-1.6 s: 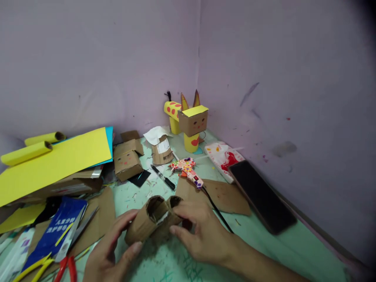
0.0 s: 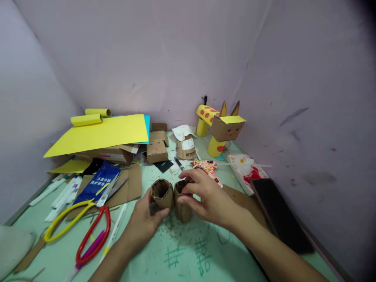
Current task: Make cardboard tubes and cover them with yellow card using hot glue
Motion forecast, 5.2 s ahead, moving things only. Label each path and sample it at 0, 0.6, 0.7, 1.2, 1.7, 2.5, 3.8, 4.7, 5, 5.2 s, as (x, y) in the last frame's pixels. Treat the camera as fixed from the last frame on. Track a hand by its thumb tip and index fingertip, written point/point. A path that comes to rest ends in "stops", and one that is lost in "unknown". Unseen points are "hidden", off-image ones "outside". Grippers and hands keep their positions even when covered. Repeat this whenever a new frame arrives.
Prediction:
brown cardboard tube: (183, 201) (189, 198) (190, 199) (190, 198) (190, 199) (191, 202) (191, 198) stops
brown cardboard tube: (163, 196) (170, 197) (170, 198) (169, 198) (170, 199) (170, 202) (172, 197) (168, 198) (168, 198) (170, 200)
left hand: (169, 206)/(167, 190) (172, 211)/(172, 193) (172, 212)/(172, 194) (172, 211)/(171, 196) (171, 213)/(171, 198) (176, 216)/(175, 201) (173, 212)/(175, 190) (176, 217)/(171, 205) (174, 217)/(173, 196) (176, 218)/(174, 195)
right hand: (181, 198)/(183, 199) (184, 214)/(183, 190) (183, 214)/(182, 192) (183, 214)/(183, 193) (184, 218)/(183, 195) (186, 219)/(183, 202) (189, 215)/(184, 189) (190, 214)/(187, 187) stops

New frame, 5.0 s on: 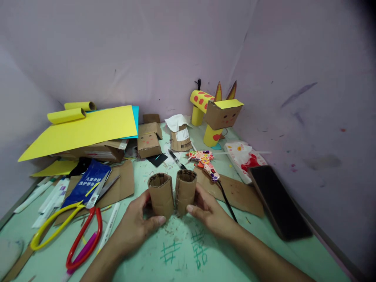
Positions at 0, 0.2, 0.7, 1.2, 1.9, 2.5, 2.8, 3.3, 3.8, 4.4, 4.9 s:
brown cardboard tube: (186, 192) (184, 193) (185, 193) (186, 197) (185, 195) (185, 195) (185, 195) (185, 194) (185, 171) (173, 175) (172, 175)
brown cardboard tube: (161, 195) (163, 196) (164, 197) (165, 202) (165, 200) (165, 198) (165, 198) (165, 198) (141, 174) (152, 177) (151, 176)
left hand: (167, 215)/(166, 192) (169, 216)/(168, 191) (170, 214)/(165, 199) (167, 212)/(167, 204) (166, 215)/(168, 202) (151, 208)/(155, 187) (139, 186)/(138, 178) (170, 229)/(168, 199) (149, 188)/(142, 176) (154, 187)/(152, 180) (154, 187)/(151, 181)
right hand: (184, 208)/(180, 182) (184, 209)/(178, 183) (184, 209)/(180, 185) (186, 212)/(180, 190) (186, 214)/(179, 194) (197, 210)/(185, 183) (213, 176)/(213, 165) (184, 218)/(183, 183) (177, 186)/(182, 167) (166, 191)/(169, 173) (166, 191)/(169, 173)

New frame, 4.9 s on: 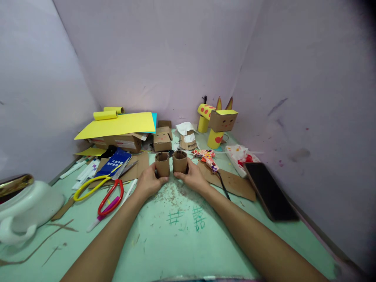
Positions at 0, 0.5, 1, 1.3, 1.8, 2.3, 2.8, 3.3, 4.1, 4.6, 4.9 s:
brown cardboard tube: (180, 164) (180, 164) (180, 173) (183, 182) (186, 179) (187, 201) (189, 209) (189, 214) (180, 198) (183, 204) (187, 217)
brown cardboard tube: (162, 164) (162, 165) (165, 171) (168, 178) (167, 176) (172, 179) (173, 188) (173, 190) (172, 174) (173, 171) (166, 166)
left hand: (164, 172)/(162, 168) (167, 174)/(163, 166) (171, 174)/(172, 173) (168, 175)/(169, 181) (166, 175)/(165, 171) (171, 179)/(171, 175) (171, 190)/(171, 173) (172, 180)/(172, 177) (163, 164)/(164, 171) (162, 167)/(162, 167) (156, 164)/(154, 166)
right hand: (175, 174)/(177, 161) (173, 174)/(177, 161) (174, 170)/(175, 168) (183, 166)/(190, 184) (184, 161)/(182, 155) (182, 167)/(179, 165) (181, 172)/(177, 171) (180, 170)/(182, 176) (185, 158)/(185, 166) (181, 160)/(182, 169) (183, 167)/(183, 168)

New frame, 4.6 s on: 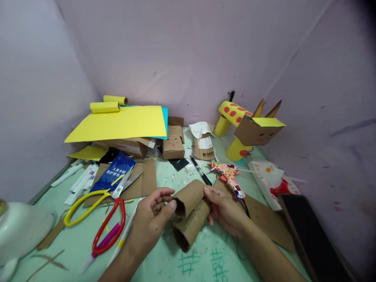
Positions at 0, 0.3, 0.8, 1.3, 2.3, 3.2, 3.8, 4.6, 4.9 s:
brown cardboard tube: (192, 226) (196, 239) stops
brown cardboard tube: (189, 198) (180, 190) (184, 213) (190, 223) outside outside (220, 221) (209, 220) (257, 212)
left hand: (177, 201)/(175, 194) (168, 193)/(164, 190) (176, 213)/(172, 198) (167, 248)/(192, 231) outside (201, 236)/(200, 230) (203, 225)/(196, 228) (193, 224)/(185, 243) (223, 262)/(212, 229)
right hand: (201, 188)/(199, 196) (201, 194)/(199, 189) (197, 223)/(187, 203) (205, 245)/(197, 245) outside outside (248, 216)/(243, 223) (232, 220)/(240, 245) (293, 209)/(284, 224)

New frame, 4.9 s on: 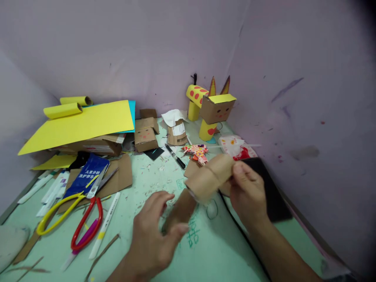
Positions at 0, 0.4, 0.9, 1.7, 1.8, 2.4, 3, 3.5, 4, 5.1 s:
brown cardboard tube: (180, 213) (159, 191) (162, 195) (159, 192) (158, 195) (160, 204) (157, 207) (157, 207) (158, 207) (158, 210)
brown cardboard tube: (210, 178) (193, 183) (183, 188) (181, 190) (181, 192) (185, 200) (185, 203) stops
left hand: (184, 224)/(177, 201) (166, 200)/(156, 178) (170, 206)/(167, 186) (169, 210)/(167, 193) (169, 213)/(168, 196) (168, 223)/(166, 208) (173, 222)/(169, 214) (172, 217)/(169, 214) (171, 215)/(169, 212) (171, 218)/(166, 222)
right hand: (232, 168)/(229, 182) (189, 193)/(198, 172) (173, 205)/(174, 186) (179, 210)/(172, 187) (180, 212)/(173, 192) (180, 222)/(176, 205) (180, 226)/(180, 209) (180, 225)/(172, 207) (179, 222)/(175, 208) (178, 222)/(182, 216)

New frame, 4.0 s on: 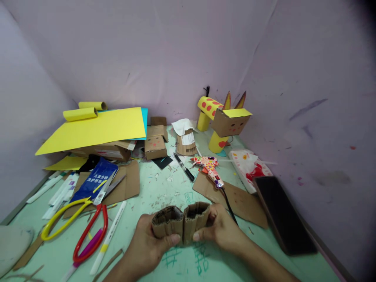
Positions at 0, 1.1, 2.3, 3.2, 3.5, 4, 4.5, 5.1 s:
brown cardboard tube: (169, 225) (168, 228) (169, 214) (167, 208) (150, 191) (148, 186) stops
brown cardboard tube: (197, 222) (199, 222) (192, 207) (188, 200) (193, 203) (189, 226) (184, 235) (184, 220)
left hand: (183, 235)/(178, 230) (182, 239)/(175, 242) (181, 225)/(178, 207) (178, 220)/(171, 200) (158, 196)/(141, 178) (187, 250)/(193, 240) (191, 262)/(190, 248) (173, 230)/(174, 252)
right hand: (190, 245)/(185, 226) (189, 245)/(193, 237) (184, 222)/(182, 201) (186, 217)/(190, 188) (184, 219)/(186, 194) (193, 233)/(182, 212) (190, 244)/(174, 222) (203, 239)/(191, 220)

